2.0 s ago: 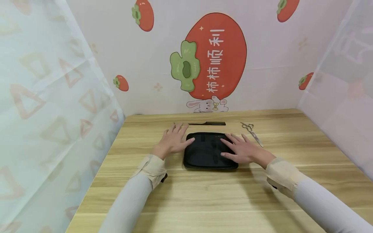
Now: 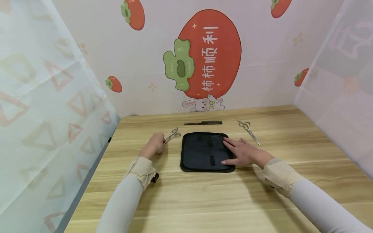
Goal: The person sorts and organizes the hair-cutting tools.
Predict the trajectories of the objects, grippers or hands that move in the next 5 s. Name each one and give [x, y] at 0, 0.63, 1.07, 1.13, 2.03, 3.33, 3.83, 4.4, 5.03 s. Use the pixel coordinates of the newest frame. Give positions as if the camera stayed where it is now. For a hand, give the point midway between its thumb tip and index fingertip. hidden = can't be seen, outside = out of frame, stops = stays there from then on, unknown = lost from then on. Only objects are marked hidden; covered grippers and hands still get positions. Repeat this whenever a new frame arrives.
silver hair scissors: [170, 137] [171, 139] [177, 138] [177, 138] [196, 140] [210, 147] [212, 144] [222, 137] [219, 136]
left hand: [160, 145] [162, 147] [167, 144] [168, 144] [186, 146] [201, 152] [197, 149] [187, 156] [188, 159]

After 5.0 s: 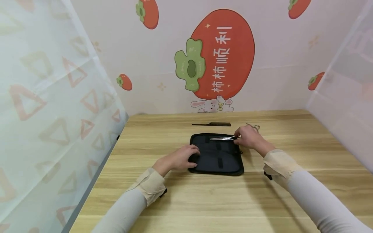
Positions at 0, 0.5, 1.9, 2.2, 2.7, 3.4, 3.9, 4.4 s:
silver hair scissors: [228, 138] [222, 139] [214, 139] stops
right hand: [232, 139] [227, 141] [220, 142] [218, 142] [217, 142] [219, 142] [217, 142] [222, 140]

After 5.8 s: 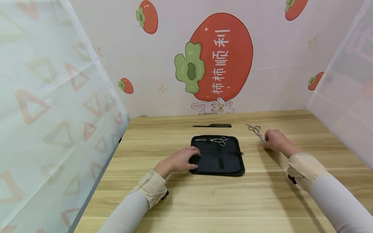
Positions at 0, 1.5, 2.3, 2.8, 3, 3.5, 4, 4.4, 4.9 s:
silver hair scissors: [259, 134] [239, 143] [218, 154] [214, 155] [211, 155] [210, 153] [201, 148] stops
left hand: [197, 162] [197, 162] [205, 152] [205, 155] [205, 157] [204, 156] [196, 151] [195, 150] [198, 149]
right hand: [265, 145] [248, 150] [229, 157] [224, 157] [221, 157] [218, 155] [231, 150] stops

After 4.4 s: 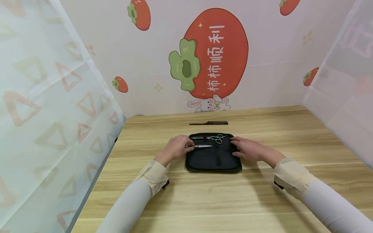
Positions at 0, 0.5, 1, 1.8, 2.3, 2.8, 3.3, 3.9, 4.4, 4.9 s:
silver hair scissors: [195, 146] [197, 146] [200, 146] [207, 145] [209, 146] [211, 145] [213, 145] stops
left hand: [191, 148] [195, 147] [197, 147] [200, 146] [200, 146] [202, 146] [203, 146] [206, 146] [207, 146] [204, 144]

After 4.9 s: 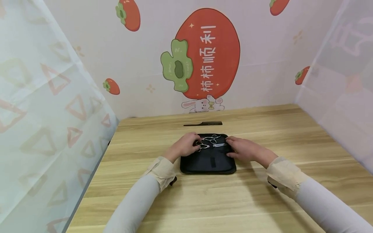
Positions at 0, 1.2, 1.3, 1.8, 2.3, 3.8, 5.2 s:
black tail comb: [203, 124] [204, 127] [204, 127] [204, 129] [202, 128] [213, 149] [240, 158]
left hand: [198, 145] [186, 131] [185, 131] [182, 132] [182, 133] [190, 151] [191, 157]
right hand: [224, 148] [225, 149] [224, 149] [224, 149] [224, 149] [226, 150] [258, 161]

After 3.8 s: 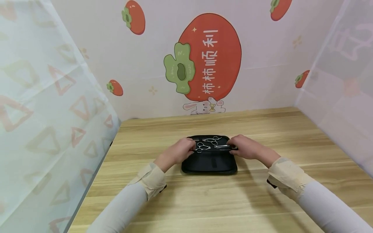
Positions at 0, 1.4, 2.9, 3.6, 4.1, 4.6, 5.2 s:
black tail comb: [213, 150] [240, 160] [228, 164] [220, 164] [216, 164] [212, 165] [212, 164]
left hand: [191, 152] [192, 158] stops
right hand: [226, 151] [258, 162] [239, 163] [233, 164] [229, 163] [223, 163] [222, 163]

